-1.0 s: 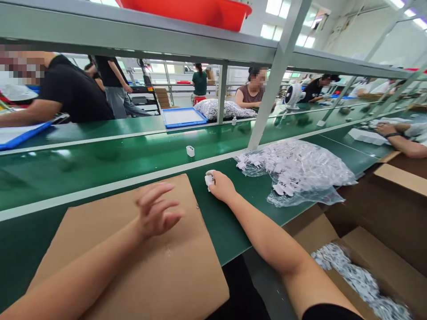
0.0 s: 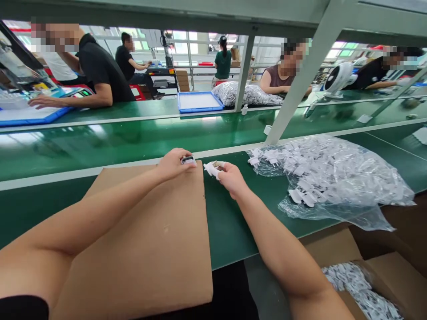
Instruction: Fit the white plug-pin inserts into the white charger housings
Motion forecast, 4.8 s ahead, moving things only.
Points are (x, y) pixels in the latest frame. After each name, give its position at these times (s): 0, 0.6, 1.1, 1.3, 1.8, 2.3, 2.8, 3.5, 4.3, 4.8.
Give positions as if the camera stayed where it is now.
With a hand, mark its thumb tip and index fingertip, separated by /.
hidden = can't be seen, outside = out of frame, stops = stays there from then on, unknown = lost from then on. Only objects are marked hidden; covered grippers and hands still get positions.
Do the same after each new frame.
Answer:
white charger housing: (188, 161) (174, 189) (174, 190) (177, 188) (186, 190) (183, 191) (177, 188) (177, 193) (173, 149) (155, 149)
small bunch of white plug-pin inserts: (212, 169) (199, 185) (199, 186) (200, 184) (200, 187) (208, 188) (206, 191) (197, 202) (203, 189) (203, 192)
left hand: (195, 164)/(193, 159) (200, 193)/(196, 192) (199, 193)/(197, 186) (198, 191)/(196, 182) (201, 194)/(192, 187) (196, 195)/(196, 191) (187, 193)/(194, 179) (182, 205)/(174, 198) (176, 153)/(172, 151) (177, 141)/(168, 127)
right hand: (214, 177)/(209, 167) (201, 187)/(193, 180) (205, 189)/(193, 184) (205, 188)/(197, 188) (203, 188)/(194, 186) (194, 190)/(192, 170) (187, 199)/(187, 179) (180, 207)/(184, 181) (197, 197)/(198, 179) (204, 197)/(195, 184)

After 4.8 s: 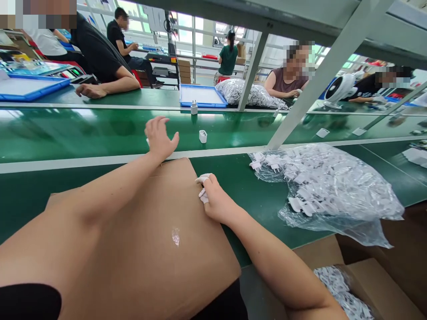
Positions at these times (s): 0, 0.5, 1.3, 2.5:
white charger housing: (154, 142) (135, 141) stops
white charger housing: (203, 136) (196, 137) (180, 198) (176, 199)
small bunch of white plug-pin inserts: (204, 194) (201, 187) (200, 186) (193, 189)
left hand: (177, 136)/(169, 120) (199, 143)/(200, 136) (195, 203)/(192, 195) (193, 198)/(189, 194)
right hand: (204, 199)/(195, 185) (201, 192)/(199, 174) (199, 186)/(194, 177) (193, 193)/(186, 177)

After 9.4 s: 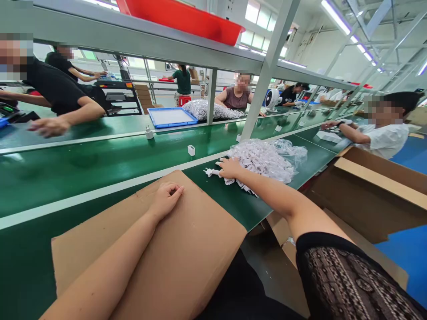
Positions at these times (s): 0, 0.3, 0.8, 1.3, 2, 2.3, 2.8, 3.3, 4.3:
white charger housing: (191, 150) (191, 150) (191, 150) (191, 150) (191, 150) (152, 160) (148, 165) (172, 201) (176, 203)
handful of white plug-pin inserts: hidden (217, 172) (203, 177) (199, 174) (192, 169) (193, 168) (186, 171) (178, 190) (172, 201)
white plug-pin insert: hidden hidden hidden hidden (187, 188) (191, 198) (191, 198) (191, 198) hidden
left hand: (182, 187)/(179, 195) (184, 189)/(180, 197) (184, 190)/(179, 198) (184, 190)/(180, 198) (184, 190)/(185, 186) (162, 170)/(158, 162) (159, 166)/(156, 161) (183, 209)/(173, 201) (174, 208)/(173, 201)
right hand: (217, 173)/(216, 163) (220, 176)/(216, 172) (206, 184)/(200, 173) unknown

